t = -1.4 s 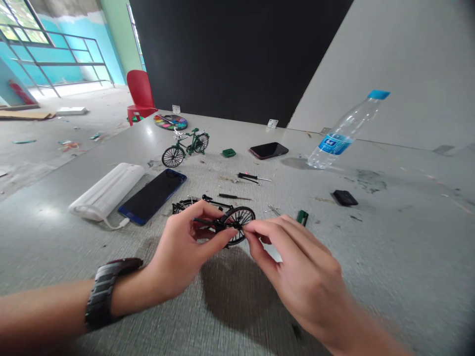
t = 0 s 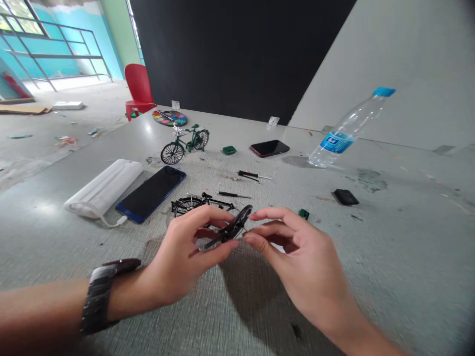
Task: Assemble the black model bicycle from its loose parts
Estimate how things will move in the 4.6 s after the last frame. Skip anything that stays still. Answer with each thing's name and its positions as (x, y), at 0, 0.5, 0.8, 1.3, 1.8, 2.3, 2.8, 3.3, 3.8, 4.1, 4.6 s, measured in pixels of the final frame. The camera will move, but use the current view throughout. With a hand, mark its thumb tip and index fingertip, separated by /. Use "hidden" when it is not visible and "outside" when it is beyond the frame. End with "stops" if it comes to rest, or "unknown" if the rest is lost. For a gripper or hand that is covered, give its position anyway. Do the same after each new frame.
black model bicycle front wheel with fork: (237, 224) (248, 239) (255, 236) (237, 238) (233, 230) (233, 233) (235, 235) (234, 235) (233, 234) stops
left hand: (237, 242)/(235, 226) (234, 252)/(246, 243) (243, 259)/(237, 213) (239, 228)/(240, 240) (232, 222)/(232, 229) (234, 228)/(236, 230) (238, 230)/(242, 236) (239, 232)/(244, 237) (239, 229)/(246, 232) (243, 232)/(246, 231) (241, 230)/(241, 230)
right hand: (246, 231)/(251, 221) (256, 233)/(255, 225) (275, 230)/(268, 240) (255, 251)/(245, 250) (285, 203)/(281, 201) (286, 205)/(283, 208) (261, 235)/(250, 235) (257, 252)/(238, 251) (254, 254)/(237, 250) (250, 257)/(232, 249) (255, 257)/(237, 246)

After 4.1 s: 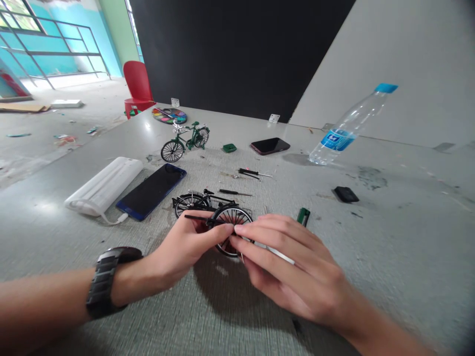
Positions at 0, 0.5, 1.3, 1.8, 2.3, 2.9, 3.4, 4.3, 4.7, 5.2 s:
left hand: (244, 229)/(247, 228) (242, 227)/(242, 227) (242, 230)/(241, 230) (240, 228)/(240, 229) (239, 228)/(238, 232) (242, 233)/(239, 235) (240, 234)/(241, 235) (238, 234)/(246, 239) (237, 234)/(244, 240) (238, 232)/(242, 239)
right hand: (251, 254)/(233, 245) (257, 253)/(238, 242) (241, 187)/(243, 192) (262, 232)/(261, 226) (251, 229)/(254, 233) (256, 224)/(258, 230) (243, 233)/(245, 238) (249, 233)/(245, 235) stops

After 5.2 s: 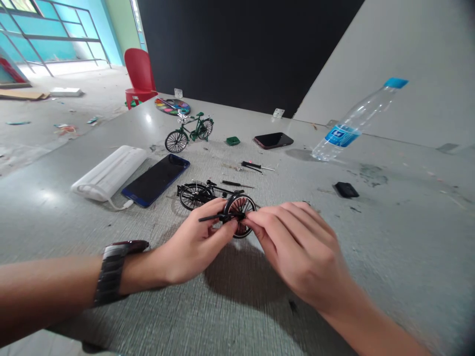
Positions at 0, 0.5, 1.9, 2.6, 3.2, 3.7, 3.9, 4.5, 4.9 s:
left hand: (242, 218)/(245, 225) (242, 219)/(244, 227) (243, 221)/(242, 232) (240, 228)/(238, 236) (238, 220)/(245, 221) (237, 222)/(247, 222) (238, 224)/(247, 225) (240, 229)/(246, 229) (238, 232)/(245, 234)
right hand: (255, 220)/(251, 222) (257, 221)/(248, 218) (253, 218)/(252, 220) (244, 223)/(257, 231) (246, 223)/(255, 225) (248, 221)/(248, 217) (248, 222)/(250, 221) stops

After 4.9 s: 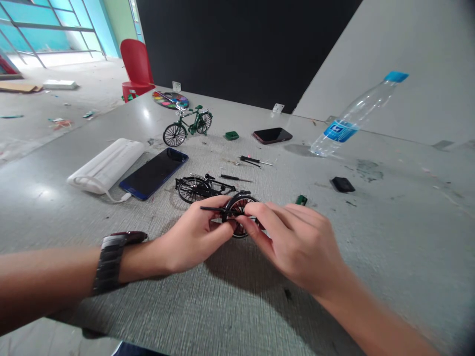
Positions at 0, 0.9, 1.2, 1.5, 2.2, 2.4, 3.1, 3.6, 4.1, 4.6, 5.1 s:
left hand: (237, 224)/(243, 225) (238, 226)/(243, 228) (239, 220)/(244, 221) (249, 226)/(247, 224) (243, 232)/(246, 223) stops
right hand: (244, 216)/(249, 215) (244, 219)/(247, 220) (250, 214)/(251, 222) (252, 215)/(255, 221) (250, 221)/(253, 225) (252, 222)/(251, 225) (249, 221)/(249, 224) (251, 224)/(248, 222) (249, 224)/(250, 228) (248, 226)/(249, 235) (254, 226)/(245, 220)

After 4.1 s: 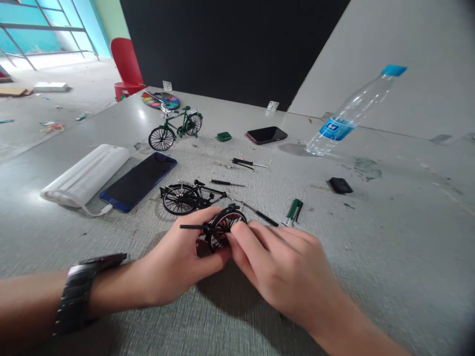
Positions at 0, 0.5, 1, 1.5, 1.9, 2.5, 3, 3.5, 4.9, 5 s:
black model bicycle front wheel with fork: (226, 229) (226, 228) (225, 227) (220, 221) (222, 215) (229, 235) (227, 231) (226, 236) (225, 232) (225, 231)
left hand: (229, 249)/(233, 237) (229, 249)/(232, 239) (231, 248)/(233, 233) (229, 241)/(229, 221) (223, 215)/(230, 216) (226, 233)/(234, 233) (229, 239)/(229, 239) (226, 230)/(225, 230) (227, 232)/(239, 211) (226, 232)/(238, 211)
right hand: (236, 238)/(238, 241) (235, 240)/(237, 249) (242, 239)/(233, 232) (229, 236)/(233, 229) (242, 234)/(236, 226) (259, 214)/(259, 219) (232, 223)/(236, 230) (233, 225)/(239, 237) stops

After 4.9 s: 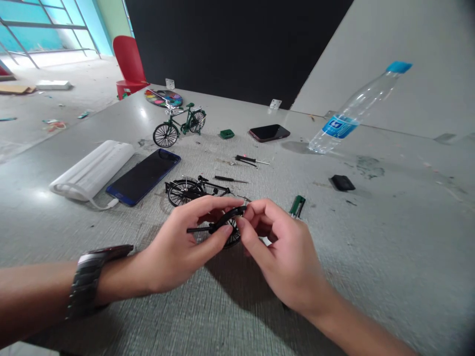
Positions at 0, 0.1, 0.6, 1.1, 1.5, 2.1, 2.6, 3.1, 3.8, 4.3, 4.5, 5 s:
black model bicycle front wheel with fork: (230, 224) (230, 224) (230, 227) (230, 226) (230, 222) (240, 210) (241, 221) (233, 222) (232, 226) (235, 226) (238, 229) (232, 226)
left hand: (232, 225)/(244, 205) (231, 225)/(243, 205) (232, 225)/(242, 212) (232, 224)/(241, 209) (231, 221)/(242, 206) (233, 216)/(231, 198) (236, 205)/(228, 228) (245, 215)/(224, 229) (238, 215)/(224, 224) (241, 229)/(244, 206) (237, 219)/(238, 210) (241, 236)/(234, 218)
right hand: (236, 221)/(243, 227) (237, 221)/(244, 227) (237, 222)/(245, 228) (237, 224)/(244, 229) (237, 224)/(246, 229) (245, 215)/(248, 203) (242, 231)/(244, 230) (235, 233)/(233, 240) (237, 231)/(231, 234) (242, 225)/(239, 231) (244, 223)/(240, 230) (238, 230)/(234, 233)

